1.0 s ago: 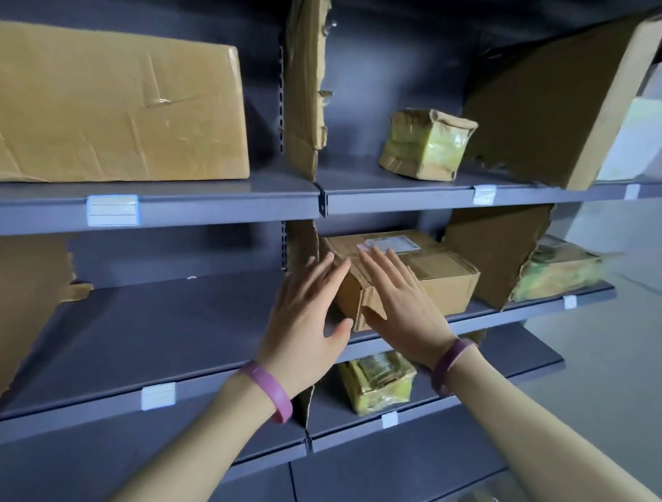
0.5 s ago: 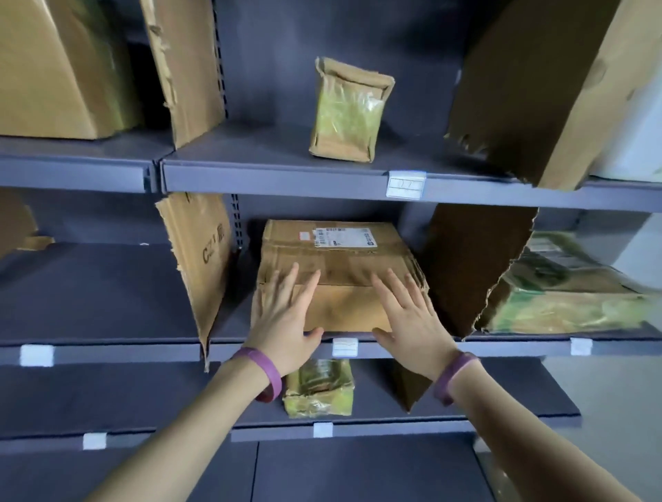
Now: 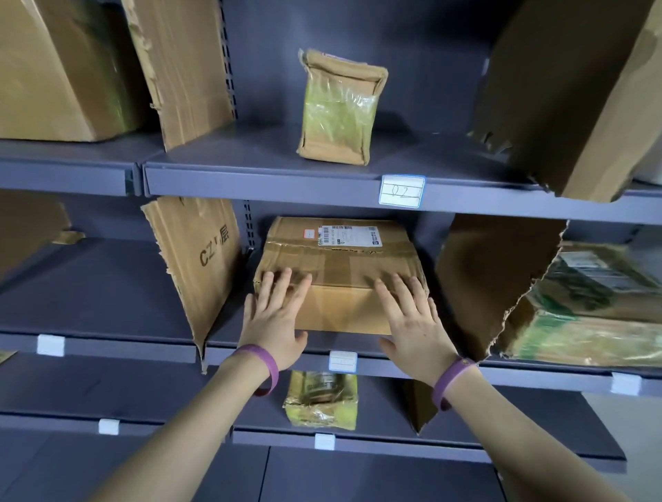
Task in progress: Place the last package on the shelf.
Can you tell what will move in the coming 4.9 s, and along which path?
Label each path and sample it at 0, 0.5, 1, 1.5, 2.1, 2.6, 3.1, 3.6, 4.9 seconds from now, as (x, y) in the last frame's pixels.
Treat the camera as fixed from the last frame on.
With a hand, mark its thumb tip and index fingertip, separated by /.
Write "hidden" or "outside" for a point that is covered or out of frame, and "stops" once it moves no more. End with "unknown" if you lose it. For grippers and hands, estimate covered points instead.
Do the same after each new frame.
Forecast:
small crumpled parcel wrapped in yellow tape: (322, 400) (322, 400) (322, 400) (322, 400) (322, 400) (322, 400) (322, 400) (322, 398) (331, 384)
left hand: (301, 325)/(306, 271) (304, 319)/(306, 264) (335, 278)/(334, 195) (322, 179)/(324, 90) (349, 178)/(324, 109) (328, 227)/(308, 145) (293, 404)/(294, 356) (303, 436)/(309, 397) (376, 438)/(375, 397)
right hand: (379, 335)/(380, 278) (378, 326)/(380, 271) (346, 289)/(343, 207) (331, 158)/(357, 80) (328, 151)/(350, 96) (322, 216)/(339, 150) (321, 415)/(325, 369) (337, 441)/(340, 395) (392, 440)/(391, 390)

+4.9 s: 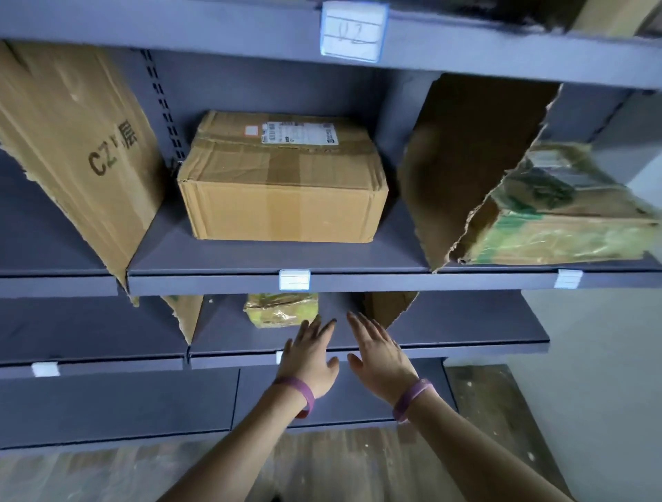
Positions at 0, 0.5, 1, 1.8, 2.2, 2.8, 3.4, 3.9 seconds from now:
green-printed taped cardboard box: (559, 210) (559, 210) (559, 210) (578, 191) outside stops
left hand: (335, 351)/(333, 313) (498, 312)/(493, 267) (556, 261)/(590, 203) (529, 247)/(554, 190) outside outside outside outside
right hand: (351, 350)/(350, 305) (506, 317)/(503, 267) (641, 262)/(660, 208) (617, 253)/(629, 198) outside outside outside outside

